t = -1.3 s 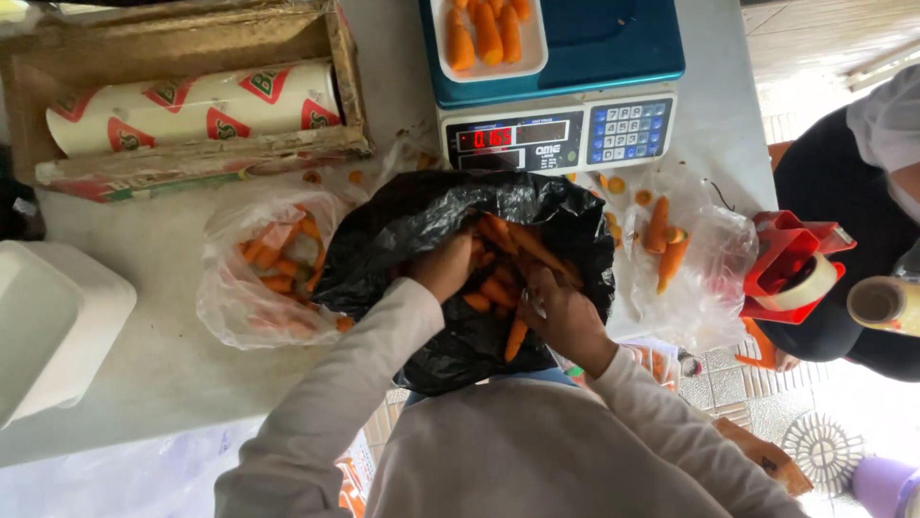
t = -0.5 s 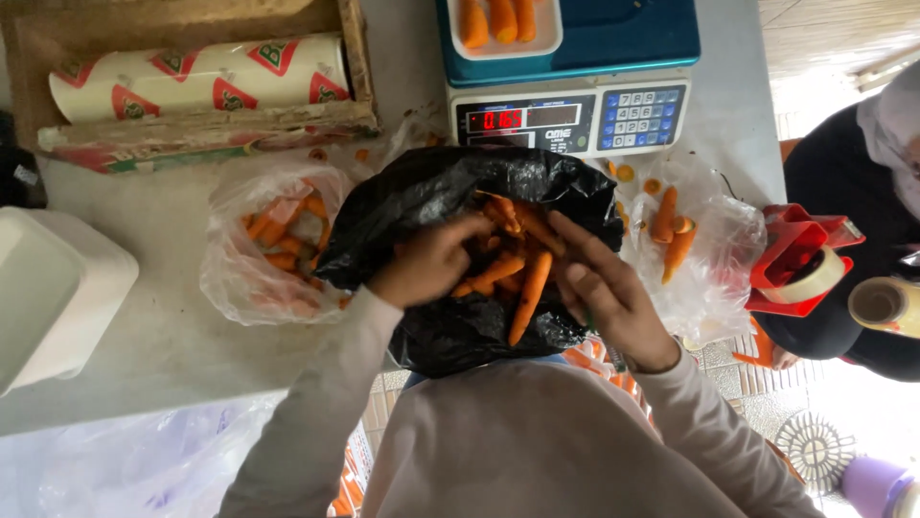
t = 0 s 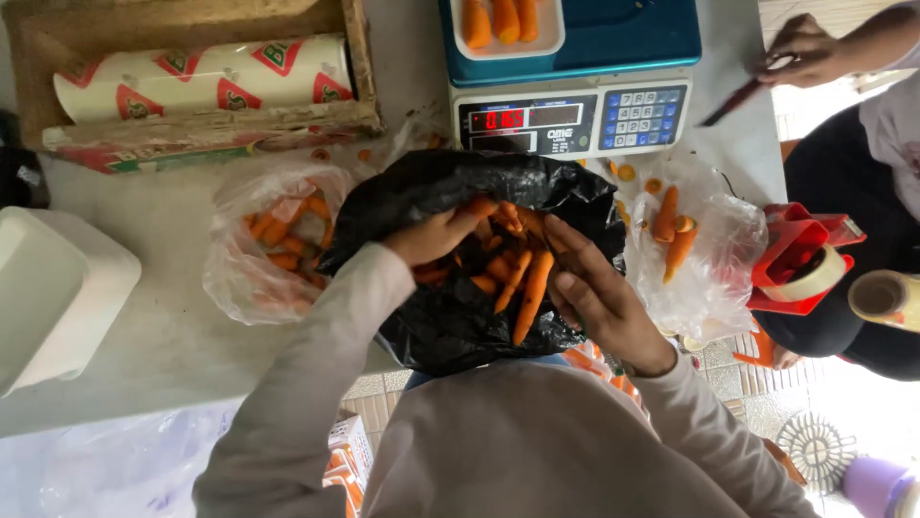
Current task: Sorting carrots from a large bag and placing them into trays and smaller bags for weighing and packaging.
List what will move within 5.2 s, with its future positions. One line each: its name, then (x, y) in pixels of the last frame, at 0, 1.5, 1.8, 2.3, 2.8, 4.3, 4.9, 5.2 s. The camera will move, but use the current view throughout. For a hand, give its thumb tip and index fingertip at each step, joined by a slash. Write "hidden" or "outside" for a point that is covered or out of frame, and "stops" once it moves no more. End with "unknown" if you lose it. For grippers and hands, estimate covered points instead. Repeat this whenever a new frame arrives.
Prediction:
clear utility knife with green end: (586, 317) (589, 332) (598, 353) hidden hidden (530, 252) stops
slim carrot: hidden hidden hidden (505, 246) (498, 254) outside (540, 4) (544, 6)
thick tapered carrot: (479, 210) (449, 220) (453, 218) (466, 248) (457, 265) (388, 130) (419, 70) outside
left hand: (482, 208)/(501, 199) (449, 219)/(448, 218) (469, 214)/(464, 205) (504, 275)/(503, 237) (492, 273)/(492, 229) (416, 97)/(425, 90) (417, 35)/(441, 18) outside
right hand: (567, 272)/(546, 208) (560, 263)/(537, 219) (554, 266)/(535, 224) (542, 293)/(529, 221) (510, 293)/(499, 225) outside (543, 5)/outside (546, 7)/outside

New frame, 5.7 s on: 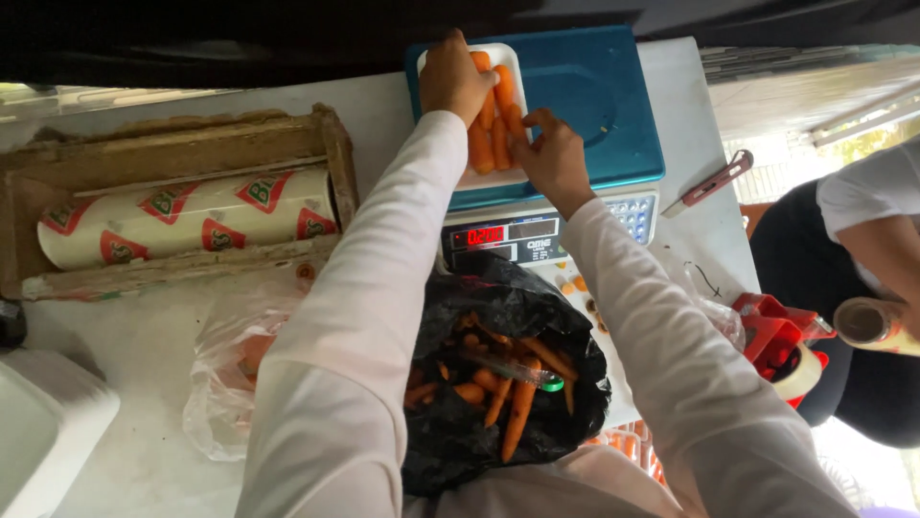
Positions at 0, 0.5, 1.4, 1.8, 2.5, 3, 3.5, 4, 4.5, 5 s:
clear utility knife with green end: (515, 370) (515, 370) (519, 364) (521, 361) (524, 380) (537, 427) (530, 417) (532, 417) (478, 416) (492, 413)
stubby carrot: hidden hidden hidden hidden (455, 332) (463, 355) (456, 355) (432, 374) (442, 400) (447, 404)
left hand: (496, 74)/(468, 48) (454, 76)/(442, 84) (410, 380)/(409, 371) (435, 334)/(425, 321) (446, 333)/(447, 311) (460, 374)/(457, 338) (454, 378)/(452, 340) (452, 388)/(439, 346) (444, 399)/(444, 371) (457, 405)/(448, 377)
right hand: (515, 135)/(522, 125) (580, 141)/(580, 135) (500, 367)/(491, 339) (514, 378)/(501, 361) (529, 376)/(507, 336) (519, 384)/(496, 336) (511, 380)/(486, 336) (514, 385)/(491, 335) (479, 442)/(459, 374) (478, 414)/(453, 371)

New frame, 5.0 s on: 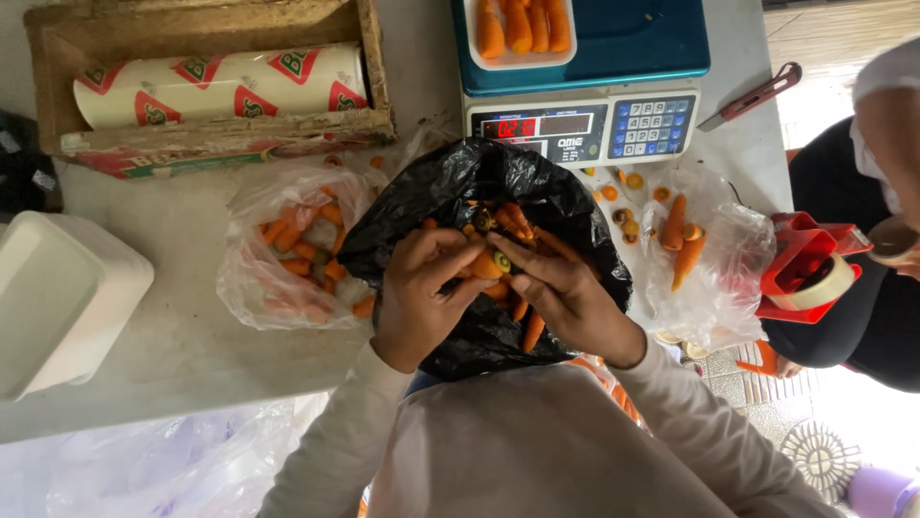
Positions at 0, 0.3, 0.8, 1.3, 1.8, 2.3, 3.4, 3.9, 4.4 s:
white foam tray of carrots: (519, 13) (519, 13) (519, 13) (519, 13) (519, 13) (519, 13) (521, 5) outside outside
clear utility knife with green end: (526, 285) (525, 283) (525, 281) (524, 279) (528, 273) (556, 285) stops
slim carrot: (558, 26) (558, 26) (558, 26) (558, 26) (558, 26) (558, 26) (563, 26) outside (762, 30)
stubby carrot: (486, 262) (470, 242) outside outside (504, 7) (506, 4) (508, 19) outside (725, 7)
left hand: (494, 269)/(488, 236) (480, 249)/(471, 202) outside (510, 9)/(499, 3) outside/(476, 8) outside (478, 42)/(468, 24) (565, 8)/outside (340, 300)/(351, 278)
right hand: (515, 275)/(492, 233) (514, 259)/(505, 216) (525, 279)/(518, 247) (533, 278)/(522, 250) (532, 283)/(516, 261) (640, 189)/(626, 220) (578, 19)/(569, 20) outside (759, 37)/(768, 18)

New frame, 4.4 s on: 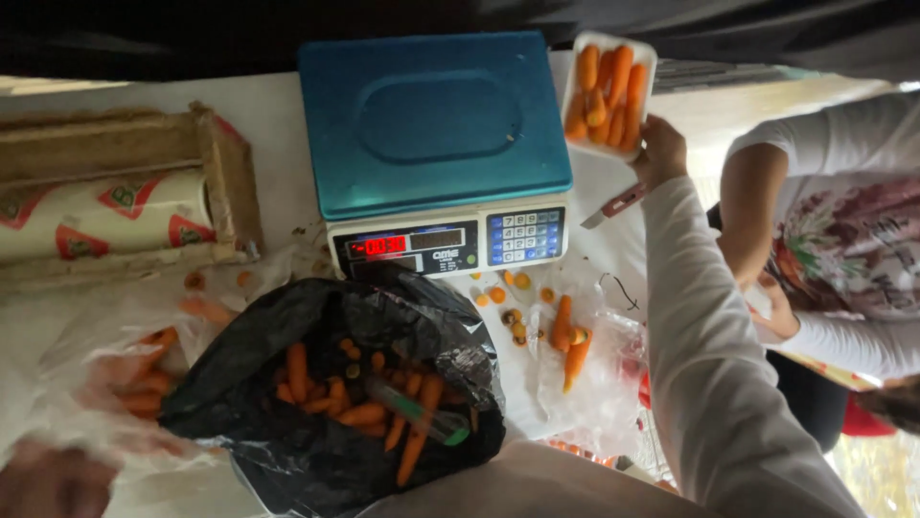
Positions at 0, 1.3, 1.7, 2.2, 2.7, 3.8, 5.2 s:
white foam tray of carrots: (608, 95) hidden (768, 385) stops
white foam tray: hidden outside outside (405, 141) hidden hidden (390, 122)
clear utility knife with green end: (420, 413) (420, 413) (420, 413) (420, 413) hidden (369, 471) (442, 467)
tapered carrot: hidden hidden hidden hidden (315, 392) (294, 463) (240, 324)
left hand: (183, 434)/(205, 401) outside outside (373, 421)/(368, 415) (370, 412)/(369, 403) (350, 433)/(343, 388) (270, 306)/(249, 235)
right hand: (629, 133)/(635, 117) (500, 145)/(493, 120) (148, 333)/(152, 289) (450, 147)/(462, 133) (415, 386)/(387, 348) (353, 486)/(342, 394) (390, 402)/(385, 352)

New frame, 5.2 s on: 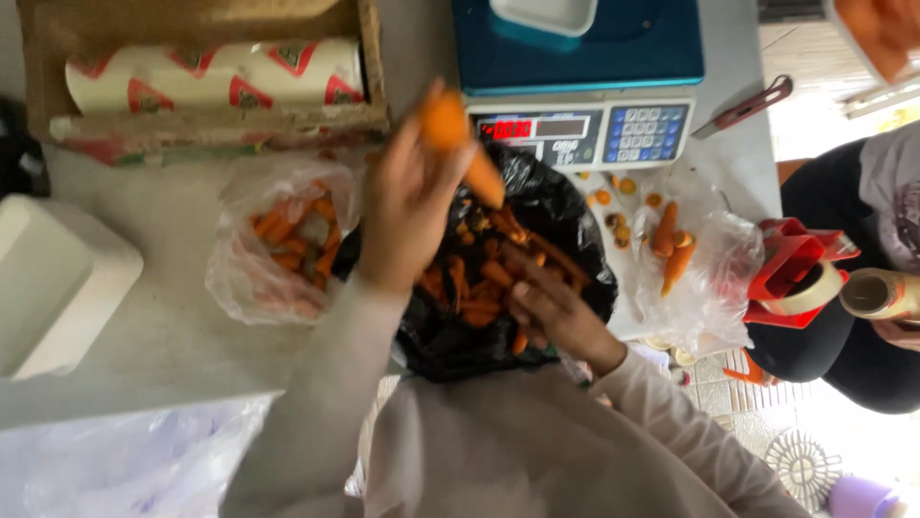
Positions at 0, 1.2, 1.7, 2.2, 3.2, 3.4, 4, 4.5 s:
clear utility knife with green end: (563, 354) (579, 342) (572, 345) (556, 339) (541, 303) stops
tapered carrot: (463, 148) (491, 29) outside (501, 2) stops
blunt carrot: hidden hidden hidden hidden (489, 259) (488, 261) (467, 229) (480, 220)
left hand: (463, 152)/(437, 88) (495, 42)/(472, 23) outside (437, 244)/(431, 265) (501, 268)/(504, 225) (499, 270)/(501, 228) (481, 235)/(458, 217) (493, 229)/(472, 203)
right hand: (521, 288)/(508, 248) (547, 286)/(526, 261) (543, 289)/(523, 265) (519, 284)/(496, 253) (535, 293)/(514, 238) (534, 287)/(511, 234) (545, 253)/(520, 210) (536, 237)/(510, 207)

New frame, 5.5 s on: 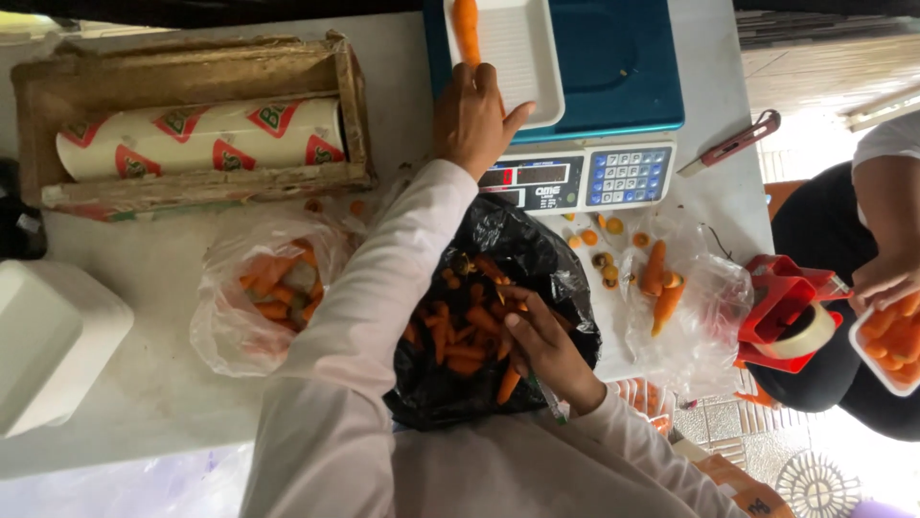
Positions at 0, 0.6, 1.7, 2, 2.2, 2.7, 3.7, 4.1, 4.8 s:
clear utility knife with green end: (543, 383) (530, 397) (551, 389) (546, 393) (545, 387) (500, 362) (550, 413) (549, 421) (509, 370)
blunt carrot: (473, 95) (500, 109) (500, 109) (500, 109) (500, 109) (500, 109) (500, 109) (500, 109) hidden
small carrot: hidden hidden hidden hidden (462, 320) (450, 327) (466, 297) (455, 291) (452, 338)
carrot with dark top: hidden hidden hidden hidden hidden hidden hidden (473, 290) (478, 328)
left hand: (533, 101)/(489, 82) (421, 308)/(411, 319) (492, 332)/(492, 319) (471, 388)/(465, 382) (477, 341)/(462, 328) (471, 339)/(466, 305) (472, 294)/(476, 288) (473, 308)/(473, 275) (487, 353)/(483, 314)
right hand: (511, 314)/(498, 293) (482, 334)/(479, 315) (525, 313)/(514, 288) (520, 320)/(509, 293) (522, 316)/(510, 292) (490, 363)/(478, 314) (533, 334)/(519, 297) (528, 350)/(523, 307) (500, 372)/(491, 323)

